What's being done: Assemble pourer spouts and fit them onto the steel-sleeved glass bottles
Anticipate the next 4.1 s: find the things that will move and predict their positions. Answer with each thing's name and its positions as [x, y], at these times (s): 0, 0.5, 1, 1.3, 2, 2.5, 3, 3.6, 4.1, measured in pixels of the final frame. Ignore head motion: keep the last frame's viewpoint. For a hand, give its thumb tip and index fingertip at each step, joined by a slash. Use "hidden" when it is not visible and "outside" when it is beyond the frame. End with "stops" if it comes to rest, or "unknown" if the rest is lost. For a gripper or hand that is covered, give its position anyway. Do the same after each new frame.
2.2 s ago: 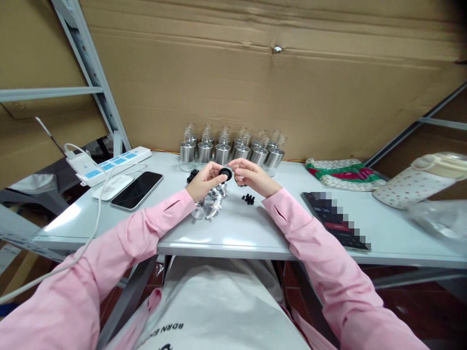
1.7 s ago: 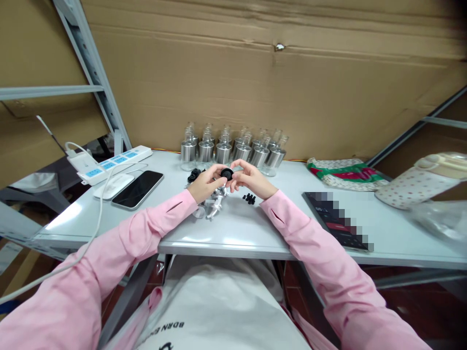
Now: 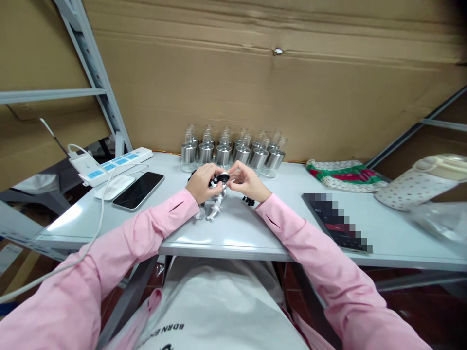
small black spout flap: hidden hidden [257, 185] [258, 185] [234, 189] [230, 183] [233, 180] [235, 176] [235, 177]
left hand: [220, 184]/[223, 177] [226, 182]/[229, 169] [227, 187]/[234, 177] [218, 187]/[233, 184] [230, 190]/[231, 186] [228, 186]/[227, 183] [229, 187]/[228, 183] [230, 190]/[232, 178] [231, 191]/[230, 177]
right hand: [225, 186]/[231, 176] [228, 181]/[230, 175] [262, 181]/[259, 181] [264, 188]/[261, 187] [242, 193]/[241, 189] [235, 183]/[236, 181] [237, 176]/[234, 173] [237, 174]/[234, 172] [236, 182]/[231, 171]

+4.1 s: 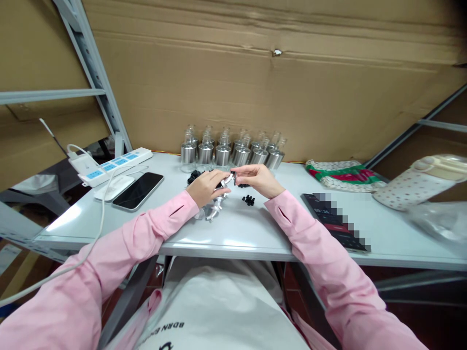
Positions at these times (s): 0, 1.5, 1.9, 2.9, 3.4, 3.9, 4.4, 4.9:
silver pourer spout with black stopper: [227, 181] [227, 184] [227, 182] [227, 175] [282, 166] [298, 156] [321, 141] [266, 179]
steel-sleeved glass bottle: [274, 160] [274, 160] [274, 160] [274, 160] [274, 159] [274, 161] [287, 150] [242, 207]
left hand: [231, 192]/[230, 177] [231, 195]/[231, 180] [229, 194]/[227, 179] [228, 184]/[225, 169] [230, 192]/[234, 188] [228, 190]/[232, 188] [229, 191]/[233, 173] [235, 224]/[240, 179]
right hand: [236, 182]/[231, 171] [234, 184]/[234, 176] [231, 190]/[230, 178] [240, 176]/[235, 172] [279, 148]/[288, 152] [275, 148]/[279, 148] [297, 138]/[301, 139] [249, 194]/[247, 186]

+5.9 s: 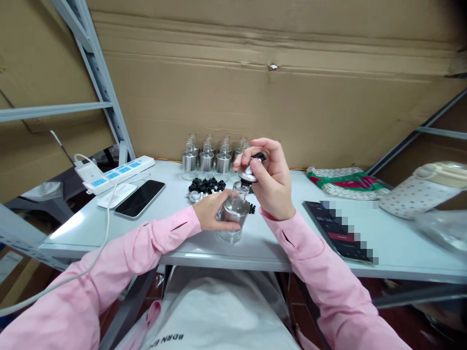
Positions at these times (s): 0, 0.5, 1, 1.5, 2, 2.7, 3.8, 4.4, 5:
silver pourer spout with black stopper: [249, 173] [245, 179] [241, 185] [238, 188] [240, 194] [242, 184] [298, 153] [284, 144] [284, 144]
small black spout flap: [259, 157] [253, 163] [247, 172] [245, 177] [247, 183] [248, 170] [303, 144] [286, 137] [287, 138]
steel-sleeved glass bottle: [233, 213] [234, 214] [234, 213] [234, 213] [234, 216] [233, 213] [283, 174] [275, 166] [274, 168]
left hand: [239, 229]/[238, 200] [239, 230]/[239, 200] [239, 230]/[238, 202] [239, 229]/[239, 199] [239, 230]/[239, 193] [237, 226]/[237, 193] [228, 198]/[232, 186] [210, 180]/[214, 176] [225, 218]/[231, 197]
right hand: [256, 162]/[251, 145] [249, 168]/[247, 151] [245, 177]/[245, 171] [244, 184]/[246, 178] [241, 187]/[243, 181] [237, 196]/[236, 164] [286, 157]/[295, 153] [270, 170]/[287, 150] [228, 197]/[226, 194]

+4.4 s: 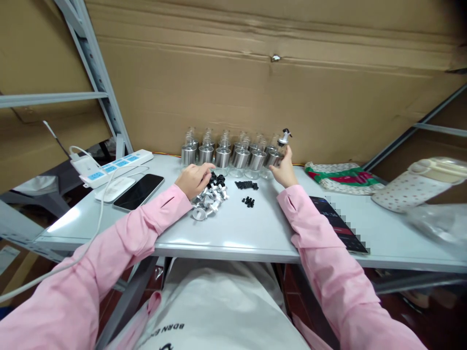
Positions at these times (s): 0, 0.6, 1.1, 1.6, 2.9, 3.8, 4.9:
small black nozzle tip: hidden hidden hidden hidden hidden [242, 195] [236, 185]
left hand: [210, 174]/[214, 170] [225, 212]/[230, 191] [222, 203]/[224, 195] [225, 191]/[224, 187] [228, 194]/[219, 189] [227, 200]/[224, 192] [227, 200]/[223, 193]
right hand: [269, 165]/[286, 144] [228, 191]/[225, 188] [233, 190]/[229, 190] [239, 191]/[235, 187] [235, 179]/[236, 186] [241, 200]/[240, 199] [237, 193]/[241, 187]

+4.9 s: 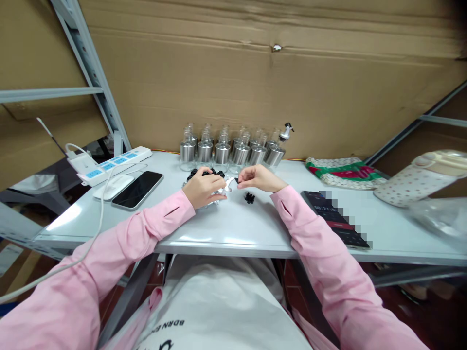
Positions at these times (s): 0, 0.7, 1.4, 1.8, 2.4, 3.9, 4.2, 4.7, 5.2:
silver pourer spout: [228, 185] [228, 186] [230, 186] [231, 188] [235, 169] [236, 171] [234, 174] [233, 176] [234, 180]
black ribbed stopper: hidden hidden hidden hidden hidden [217, 174] [219, 174] [222, 176] [225, 181]
left hand: [227, 196]/[223, 189] [227, 198]/[224, 190] [227, 198]/[227, 189] [228, 200]/[228, 191] [208, 169]/[212, 161] [215, 172]/[210, 163] [218, 172]/[211, 165] [220, 176]/[218, 169] [222, 180]/[223, 175]
right hand: [237, 189]/[241, 184] [235, 184]/[236, 178] [241, 181]/[231, 175] [240, 184]/[231, 181] [243, 170]/[239, 166] [241, 176]/[243, 169] [241, 180]/[242, 174] [241, 180]/[242, 176] [238, 176]/[238, 175]

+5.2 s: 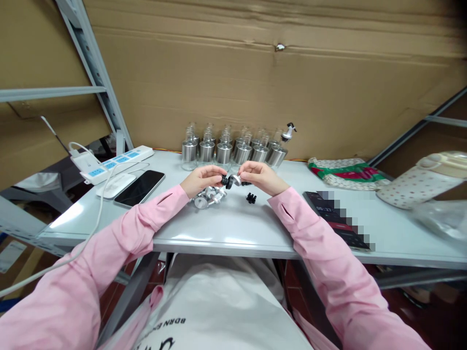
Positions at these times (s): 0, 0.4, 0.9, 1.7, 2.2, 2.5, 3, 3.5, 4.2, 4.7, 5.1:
silver pourer spout: [236, 180] [236, 178] [235, 179] [235, 182] [235, 184] [236, 185] [235, 184] [227, 177] [226, 182] [224, 188] [224, 192]
left hand: [224, 180]/[225, 174] [225, 186]/[224, 176] [226, 187]/[223, 180] [226, 191]/[235, 176] [227, 194]/[237, 182] [228, 193]/[235, 183] [228, 192]/[233, 183] [227, 181]/[224, 175] [224, 185]/[224, 178] [222, 190]/[221, 183] [221, 192]/[219, 185]
right hand: [240, 176]/[239, 175] [240, 174]/[240, 173] [238, 174]/[241, 177] [239, 174]/[237, 177] [237, 177]/[235, 180] [236, 178]/[235, 181] [236, 177]/[236, 181] [231, 171]/[228, 176] [225, 185]/[228, 179] [227, 192]/[229, 183] [227, 193]/[229, 187]

